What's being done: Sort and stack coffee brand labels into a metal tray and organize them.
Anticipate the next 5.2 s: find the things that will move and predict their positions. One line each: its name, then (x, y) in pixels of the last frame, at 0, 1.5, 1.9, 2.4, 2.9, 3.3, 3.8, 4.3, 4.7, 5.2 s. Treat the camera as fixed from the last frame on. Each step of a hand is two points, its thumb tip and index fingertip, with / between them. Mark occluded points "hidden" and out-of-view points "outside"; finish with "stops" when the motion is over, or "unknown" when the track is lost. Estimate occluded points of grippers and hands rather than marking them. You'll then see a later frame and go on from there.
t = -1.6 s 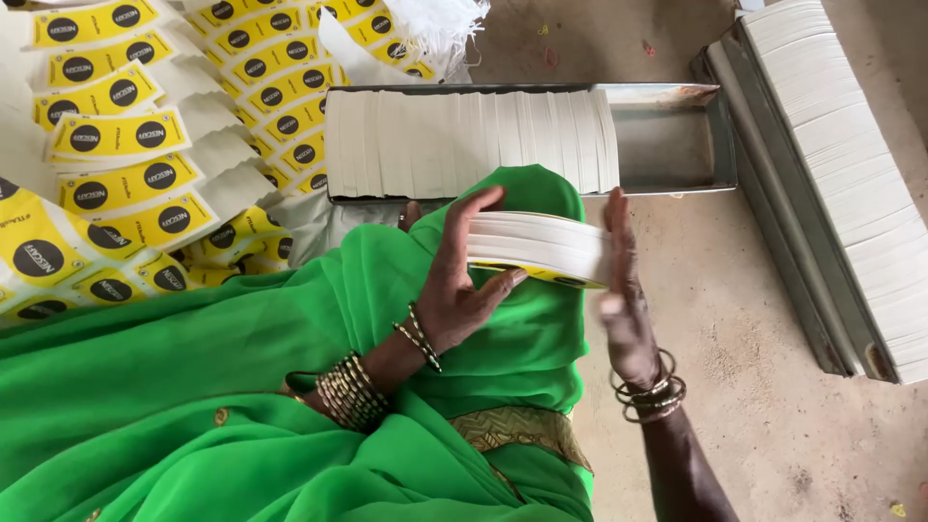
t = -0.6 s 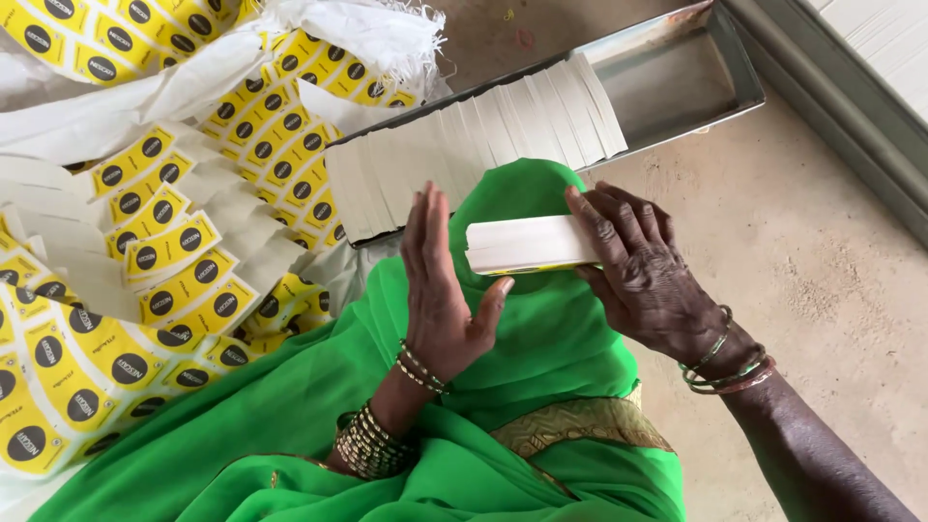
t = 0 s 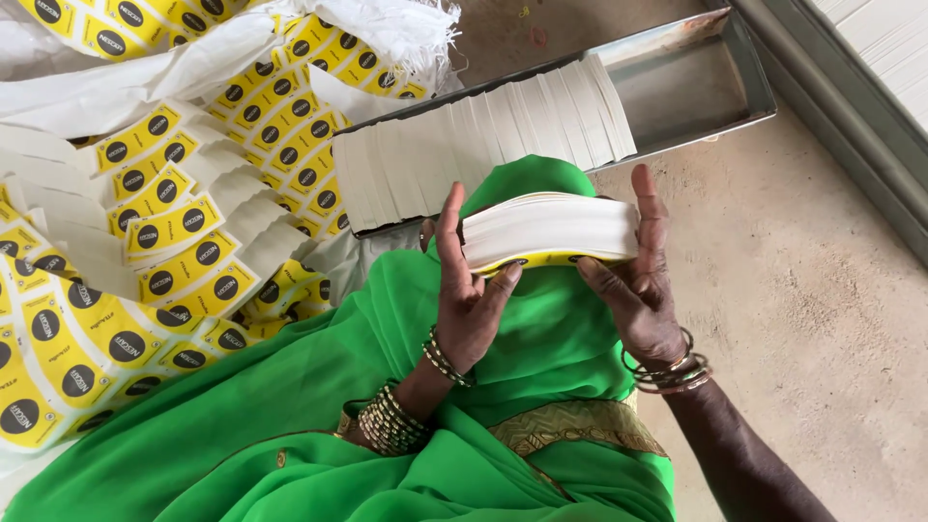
stack of yellow Nescafe labels: (548, 232) (527, 240) (530, 243) (526, 237) (526, 250) (523, 258) (512, 243) (520, 247) (527, 247) (513, 251)
left hand: (520, 265)/(454, 189) (504, 276)/(472, 214) (497, 283)/(461, 224) (493, 273)/(444, 210) (475, 288)/(446, 232) (461, 297)/(463, 243) (490, 292)/(463, 233) (485, 287)/(457, 225) (488, 286)/(452, 212) (479, 288)/(450, 227)
right hand: (580, 267)/(649, 171) (536, 275)/(566, 182) (561, 273)/(568, 205) (548, 276)/(596, 191) (555, 282)/(581, 187) (551, 285)/(538, 226) (515, 279)/(526, 169) (540, 282)/(555, 190) (561, 315)/(583, 208) (539, 281)/(543, 210)

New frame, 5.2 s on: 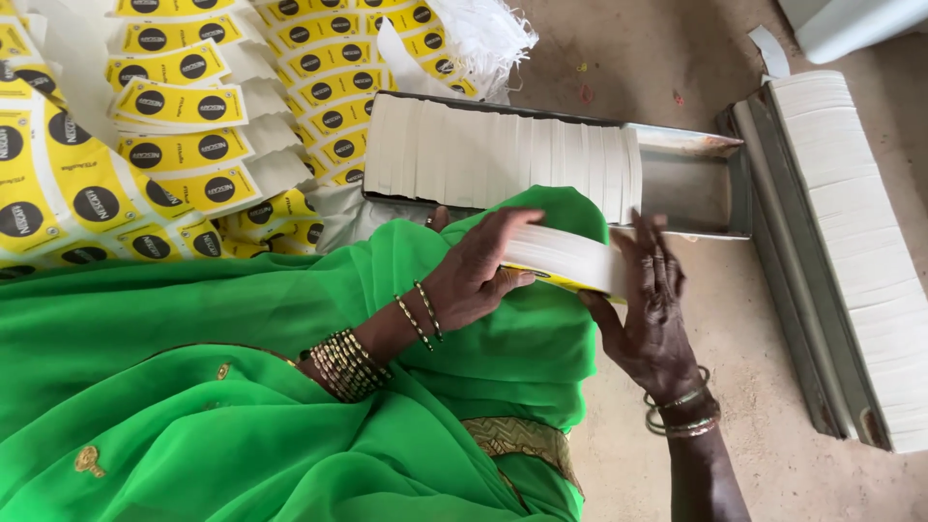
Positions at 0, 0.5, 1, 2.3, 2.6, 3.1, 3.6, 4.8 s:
stack of yellow Nescafe labels: (568, 260) (570, 257) (645, 276) (644, 165) (647, 172) hidden hidden hidden
left hand: (532, 279)/(536, 212) (546, 320)/(506, 210) (627, 308)/(659, 244) (529, 290)/(539, 246) (530, 288)/(542, 247) (524, 289)/(533, 228) (44, 7)/outside (48, 13)/(22, 5)
right hand: (582, 296)/(633, 231) (578, 293)/(613, 238) (616, 313)/(650, 258) (641, 164)/(662, 176) (670, 141)/(672, 123) (623, 146)/(648, 117) (329, 86)/(329, 45) (150, 3)/(230, 13)

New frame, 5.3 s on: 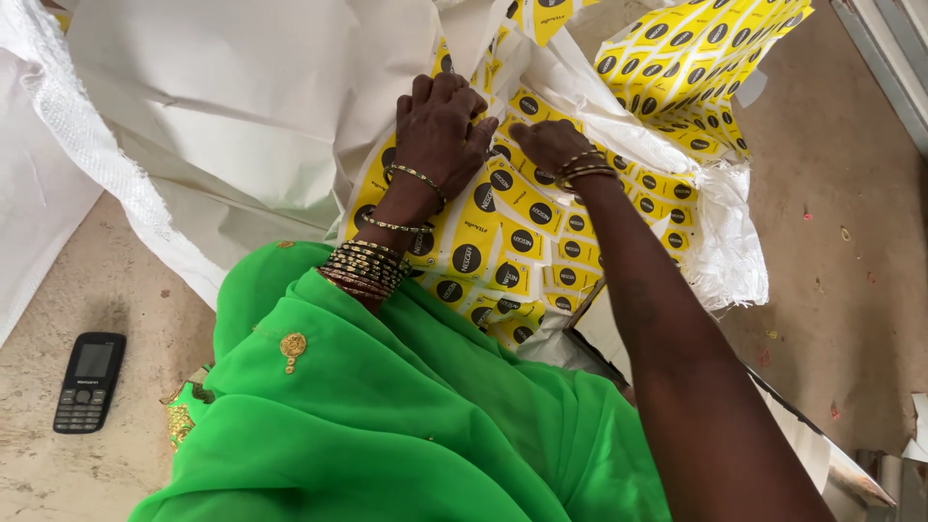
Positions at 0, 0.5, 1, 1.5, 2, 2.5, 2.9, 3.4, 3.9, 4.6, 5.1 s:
stack of yellow Nescafe labels: (521, 197) (521, 197) (521, 197) (521, 197) (521, 197) (521, 197) (521, 197) (521, 197) (521, 197) (517, 170) (518, 192)
left hand: (491, 126)/(480, 111) (497, 120)/(487, 107) (492, 119)/(483, 104) (492, 122)/(484, 106) (489, 126)/(481, 105) (487, 128)/(478, 106) (488, 146)/(479, 84) (483, 137)/(471, 73) (481, 135)/(460, 70) (470, 135)/(453, 69) (473, 141)/(459, 77)
right hand: (514, 127)/(531, 145) (549, 201)/(585, 186) (570, 196)/(589, 184) (550, 152)/(562, 146) (518, 117)/(538, 151) (506, 126)/(517, 151) (504, 154)/(511, 136) (503, 121)/(512, 130) (493, 122)/(509, 112) (523, 108)/(517, 84) (501, 197)/(510, 165)

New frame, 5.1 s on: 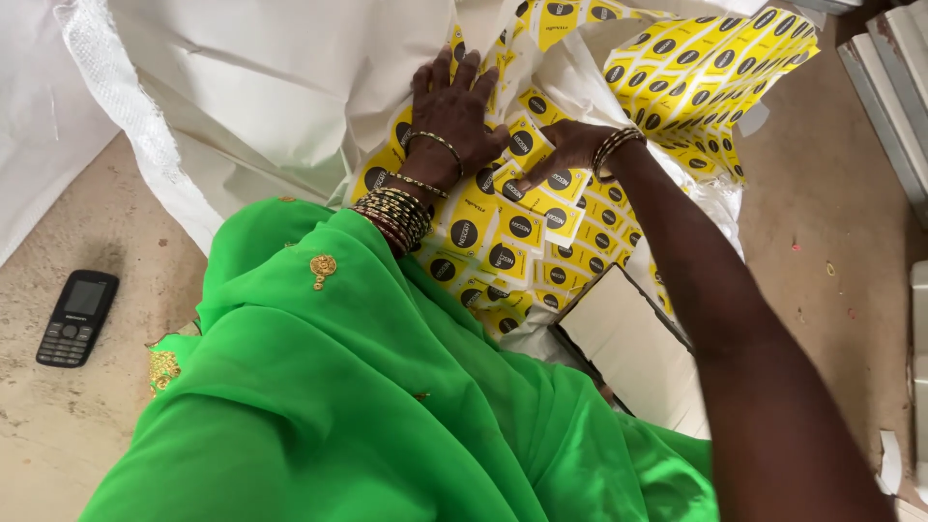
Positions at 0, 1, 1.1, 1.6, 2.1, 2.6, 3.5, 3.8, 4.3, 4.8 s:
stack of yellow Nescafe labels: (542, 186) (717, 414) (669, 431) (562, 478) (722, 502) (672, 479) outside outside outside outside
left hand: (502, 133)/(492, 69) (574, 274)/(556, 223) (592, 383)/(583, 336) (527, 470)/(529, 430) (663, 504)/(664, 422) (559, 343)/(558, 347) outside/(574, 512) outside/(771, 503) (719, 515)/(803, 490) outside/(788, 442)
right hand: (525, 189)/(533, 160) (702, 409)/(705, 372) (644, 414)/(641, 380) (567, 463)/(561, 425) (619, 437)/(668, 420) (724, 441)/(670, 391) outside outside outside outside

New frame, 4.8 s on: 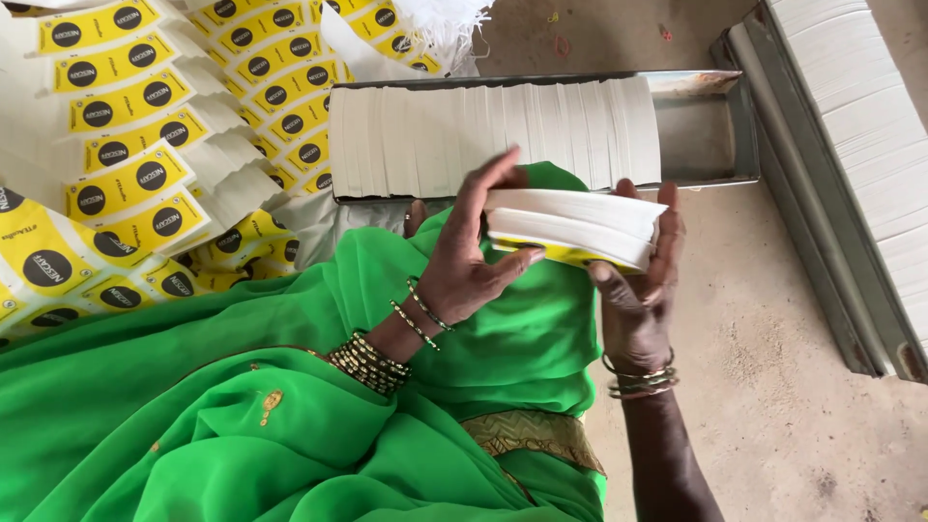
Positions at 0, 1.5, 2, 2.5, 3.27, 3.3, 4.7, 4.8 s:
stack of yellow Nescafe labels: (573, 229) (563, 235) (559, 230) (545, 223) (570, 239) (571, 239) (568, 224) (572, 229)
left hand: (540, 258)/(515, 152) (539, 262)/(509, 178) (520, 257)/(501, 169) (496, 247)/(435, 157) (522, 260)/(526, 184) (525, 259)/(533, 197) (527, 252)/(523, 195) (528, 257)/(518, 198)
right hand: (588, 273)/(666, 184) (576, 268)/(640, 198) (586, 262)/(651, 182) (556, 265)/(606, 191) (572, 270)/(605, 205) (574, 272)/(612, 203) (566, 257)/(592, 179) (570, 263)/(609, 182)

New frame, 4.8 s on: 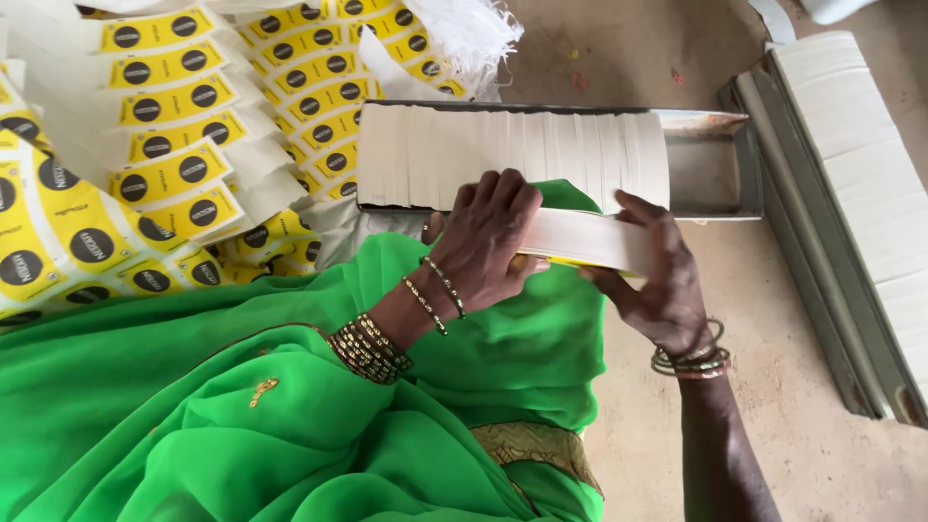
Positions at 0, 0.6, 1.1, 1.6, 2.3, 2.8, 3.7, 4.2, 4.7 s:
stack of yellow Nescafe labels: (583, 241) (569, 256) (597, 256) (607, 264) (614, 266) (642, 266) (569, 253) (570, 251) (571, 261)
left hand: (540, 267)/(532, 209) (519, 285)/(540, 217) (536, 283)/(545, 220) (556, 285)/(576, 227) (619, 347)/(561, 203) (643, 294)/(707, 222) (521, 268)/(535, 216) (554, 295)/(552, 216) (545, 284)/(547, 225)
right hand: (581, 275)/(620, 197) (568, 290)/(598, 221) (603, 302)/(670, 218) (603, 297)/(677, 204) (619, 303)/(659, 233) (613, 298)/(666, 234) (581, 291)/(617, 227) (561, 281)/(623, 177) (582, 307)/(606, 234)

